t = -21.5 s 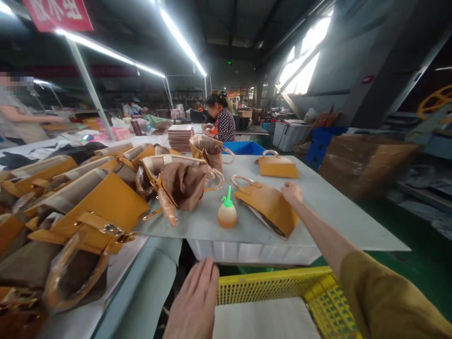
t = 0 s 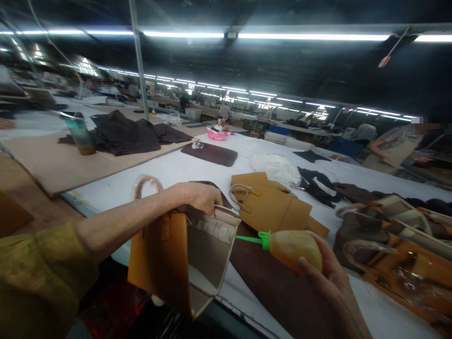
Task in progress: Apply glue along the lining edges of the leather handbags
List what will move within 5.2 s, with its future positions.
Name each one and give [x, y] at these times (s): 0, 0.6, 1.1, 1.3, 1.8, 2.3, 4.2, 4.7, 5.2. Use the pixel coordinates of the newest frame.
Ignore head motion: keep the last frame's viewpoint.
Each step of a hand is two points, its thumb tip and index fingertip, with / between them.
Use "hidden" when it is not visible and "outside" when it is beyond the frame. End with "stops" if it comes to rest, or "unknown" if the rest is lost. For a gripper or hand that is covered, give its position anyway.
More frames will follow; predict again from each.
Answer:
tan leather handbag with brown lining: [180, 256] [188, 248] [190, 249] [192, 250] [193, 254] hidden [225, 243] [218, 244] [221, 254]
glue bottle with green nozzle: [293, 250] [280, 241] [273, 259] [270, 266] [267, 281] [304, 274] [299, 282] [289, 285] [287, 288]
left hand: [210, 217]/[214, 219] [216, 215]/[217, 218] [217, 219]/[218, 221] [217, 222]/[217, 224] [216, 229]/[218, 230] unknown
right hand: [301, 252]/[303, 233] [284, 250]/[291, 229] [277, 268]/[280, 245] [273, 275]/[277, 251] [270, 286]/[273, 263] [312, 275]/[307, 258] [305, 284]/[303, 268] [294, 286]/[296, 270] [292, 289]/[293, 273]

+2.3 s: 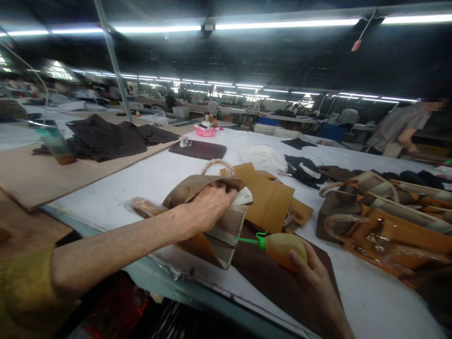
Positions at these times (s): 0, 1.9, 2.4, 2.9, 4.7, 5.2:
tan leather handbag with brown lining: hidden [207, 231] [201, 233] [205, 243] hidden [190, 276]
glue bottle with green nozzle: [285, 250] [282, 259] [274, 262] [272, 265] [273, 275] [273, 276]
right hand: [291, 250]/[288, 236] [286, 259]/[286, 246] [278, 262]/[281, 249] [276, 266]/[278, 252] [278, 269]/[274, 263] [279, 269]/[275, 264]

